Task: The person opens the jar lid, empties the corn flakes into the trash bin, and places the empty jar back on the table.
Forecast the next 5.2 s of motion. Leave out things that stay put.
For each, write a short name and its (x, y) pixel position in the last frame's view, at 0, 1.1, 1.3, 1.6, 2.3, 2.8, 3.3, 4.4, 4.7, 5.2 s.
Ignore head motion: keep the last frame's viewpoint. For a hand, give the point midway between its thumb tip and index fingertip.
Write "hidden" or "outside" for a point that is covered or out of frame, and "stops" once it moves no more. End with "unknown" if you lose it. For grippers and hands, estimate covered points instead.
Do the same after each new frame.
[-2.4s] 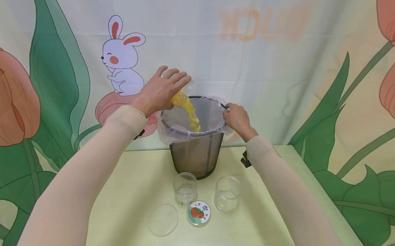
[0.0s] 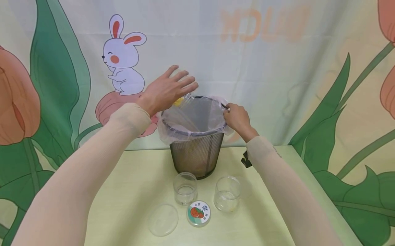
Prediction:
clear plastic jar: (179, 95) hidden hidden hidden hidden hidden (183, 87) (167, 92) (160, 101) (146, 117)
left hand: (182, 94) (184, 96) (184, 97) (186, 99) (189, 100) (187, 98) (182, 92) (163, 98) (158, 105) (149, 118)

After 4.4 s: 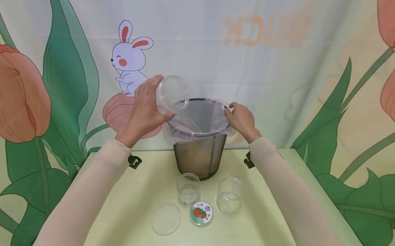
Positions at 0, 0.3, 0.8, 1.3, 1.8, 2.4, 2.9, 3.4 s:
clear plastic jar: (172, 94) (165, 103) (152, 118) (147, 131) (148, 150) (154, 165) (154, 170) (157, 177)
left hand: (169, 99) (164, 106) (155, 118) (149, 132) (149, 148) (153, 162) (155, 167) (156, 172)
right hand: (220, 110) (220, 110) (222, 106) (218, 106) (216, 118) (216, 143) (210, 165) (209, 176)

